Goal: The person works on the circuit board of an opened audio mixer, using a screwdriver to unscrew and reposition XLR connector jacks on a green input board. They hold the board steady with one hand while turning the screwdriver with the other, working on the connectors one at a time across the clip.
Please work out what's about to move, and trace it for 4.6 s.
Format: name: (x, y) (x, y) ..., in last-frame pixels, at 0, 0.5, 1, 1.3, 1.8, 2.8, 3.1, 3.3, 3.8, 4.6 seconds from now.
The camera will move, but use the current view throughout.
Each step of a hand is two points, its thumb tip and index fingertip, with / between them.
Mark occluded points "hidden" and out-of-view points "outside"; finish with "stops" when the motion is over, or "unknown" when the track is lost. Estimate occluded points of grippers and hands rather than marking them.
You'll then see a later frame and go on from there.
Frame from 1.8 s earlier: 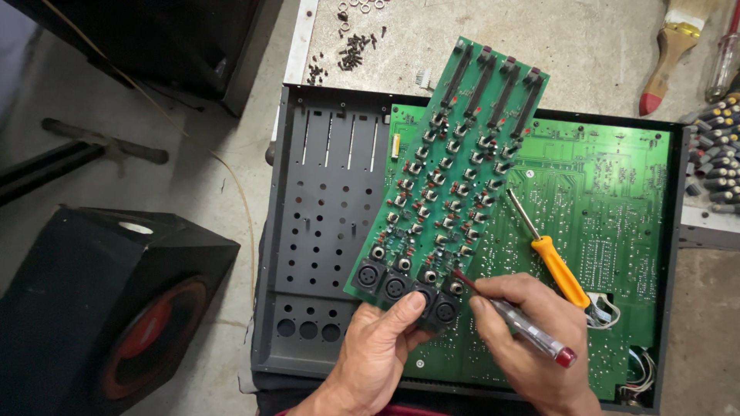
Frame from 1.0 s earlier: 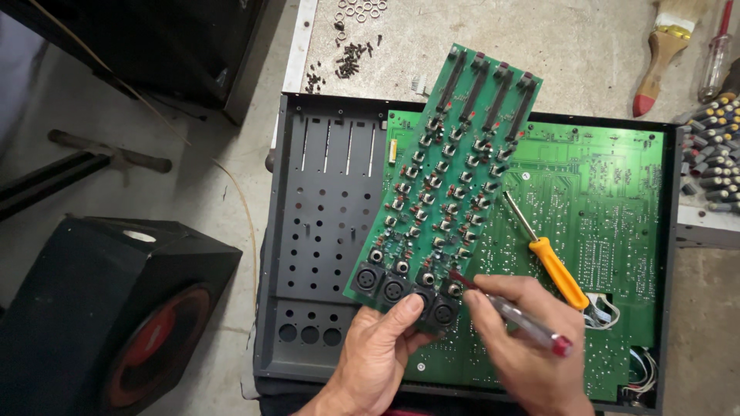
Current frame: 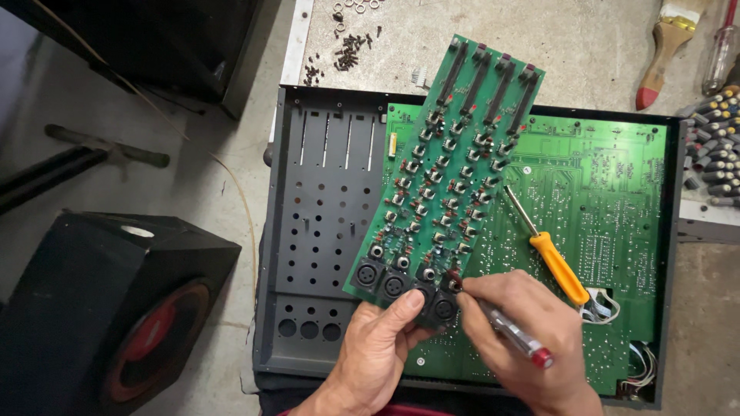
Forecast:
clear tester screwdriver with red cap: (503, 325) (530, 308) (525, 307) (516, 309) (508, 308) (505, 305) (514, 309) (514, 311) (519, 312) (513, 306)
left hand: (413, 294)/(436, 290) (412, 295)/(432, 287) (356, 276)/(417, 263) (358, 275)/(416, 264) (359, 278)/(412, 266) (362, 278)/(413, 267) (366, 277)/(415, 267) (370, 279)/(415, 268) (380, 286)/(419, 279) (392, 296)/(423, 294)
right hand: (462, 297)/(472, 283) (488, 293)/(498, 276) (504, 305)/(507, 284) (491, 308)/(493, 290) (483, 307)/(485, 289) (481, 301)/(485, 286) (495, 307)/(499, 290) (492, 306)/(496, 290) (495, 308)/(500, 291) (489, 304)/(490, 289)

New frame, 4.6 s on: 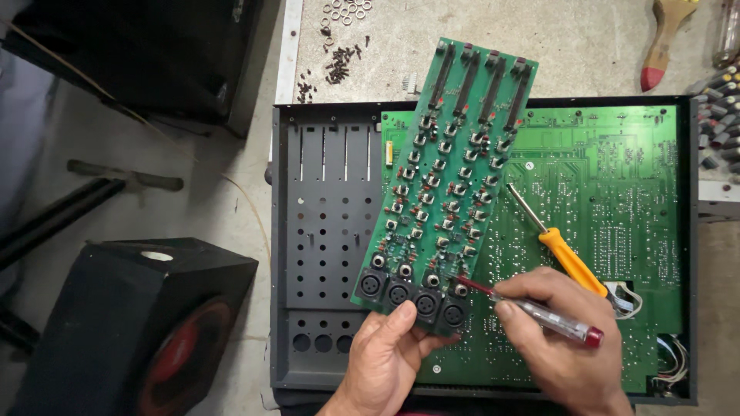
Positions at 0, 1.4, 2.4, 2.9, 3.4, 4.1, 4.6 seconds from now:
clear tester screwdriver with red cap: (528, 307) (526, 294) (537, 293) (530, 284) (531, 288) (540, 297) (507, 366)
right hand: (503, 307)/(504, 290) (505, 294)/(503, 281) (525, 297)/(522, 281) (516, 291)/(511, 278) (515, 291)/(511, 277) (516, 298)/(515, 281) (477, 344)/(482, 324)

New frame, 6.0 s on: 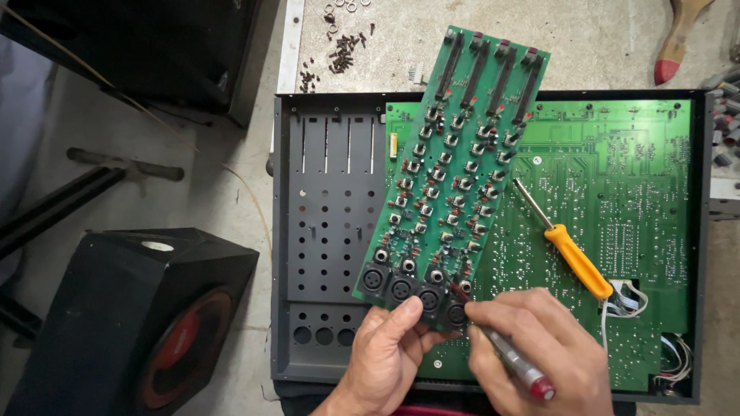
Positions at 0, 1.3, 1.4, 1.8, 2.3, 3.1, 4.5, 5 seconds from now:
clear tester screwdriver with red cap: (504, 344) (532, 306) (528, 302) (521, 294) (529, 292) (528, 295) (524, 283) (527, 295)
left hand: (411, 300)/(440, 290) (391, 287)/(432, 279) (391, 288)/(431, 278) (389, 288)/(429, 278) (395, 290)/(433, 275) (393, 292)/(429, 277) (398, 290)/(436, 276) (397, 290)/(438, 281)
right hand: (474, 330)/(477, 309) (537, 310)/(540, 290) (532, 308)/(537, 288) (526, 299)/(526, 280) (537, 294)/(535, 278) (536, 298)/(536, 281) (516, 283)/(519, 268) (519, 300)/(524, 279)

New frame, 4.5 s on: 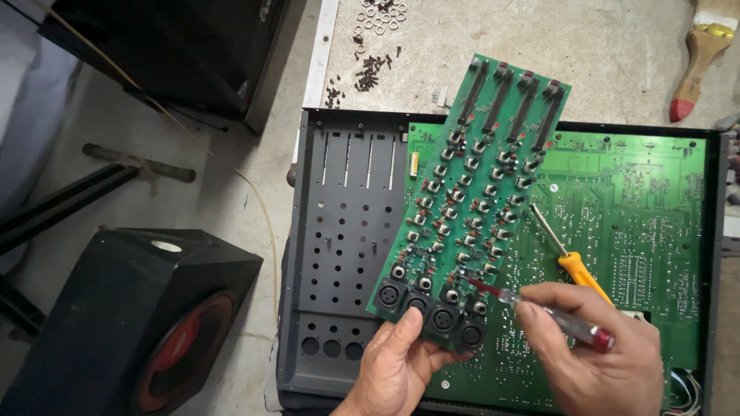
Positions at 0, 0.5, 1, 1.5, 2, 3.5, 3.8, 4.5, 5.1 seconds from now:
clear tester screwdriver with red cap: (536, 310) (538, 322) (524, 328) (537, 314) (537, 323) hidden hidden (540, 302) (539, 301)
right hand: (528, 309)/(531, 294) (531, 326)/(536, 306) (508, 323)/(519, 305) (535, 314)/(538, 300) (532, 329)/(535, 311) unknown

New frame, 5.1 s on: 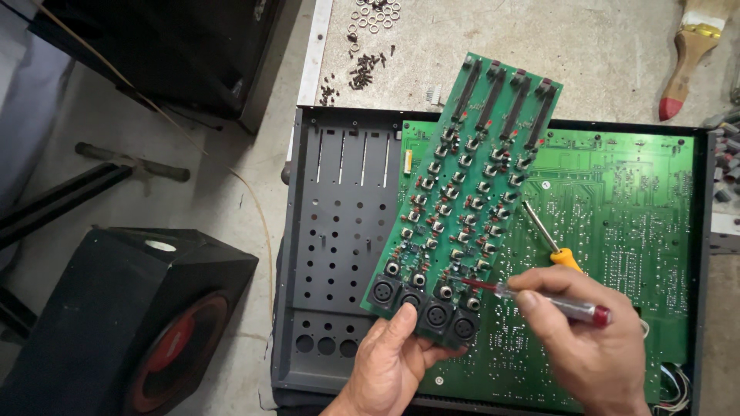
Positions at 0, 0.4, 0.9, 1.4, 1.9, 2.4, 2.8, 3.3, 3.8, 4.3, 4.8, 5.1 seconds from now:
clear tester screwdriver with red cap: (531, 298) (524, 307) (527, 308) (529, 318) (527, 315) (527, 315) (553, 314) (540, 316) (498, 314) (494, 316) (491, 320) (493, 325)
right hand: (525, 297)/(519, 285) (511, 304)/(511, 289) (521, 306)/(517, 292) (518, 314)/(518, 299) (516, 313)/(515, 298) (522, 312)/(521, 296) (562, 321)/(560, 294) (543, 325)/(545, 303) (498, 326)/(500, 301) (491, 326)/(495, 301) (488, 331)/(494, 305) (492, 332)/(496, 307)

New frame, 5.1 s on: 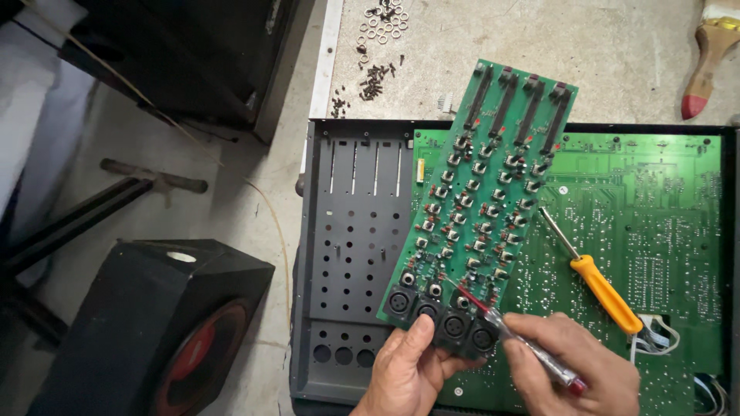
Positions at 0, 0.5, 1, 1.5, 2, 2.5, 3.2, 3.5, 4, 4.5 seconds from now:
clear tester screwdriver with red cap: (515, 334) (512, 328) (516, 323) (529, 324) (521, 318) stops
right hand: (513, 341)/(517, 316) (508, 338)/(512, 312) (520, 332)/(522, 311) (531, 336)/(530, 311) (522, 328)/(520, 305) stops

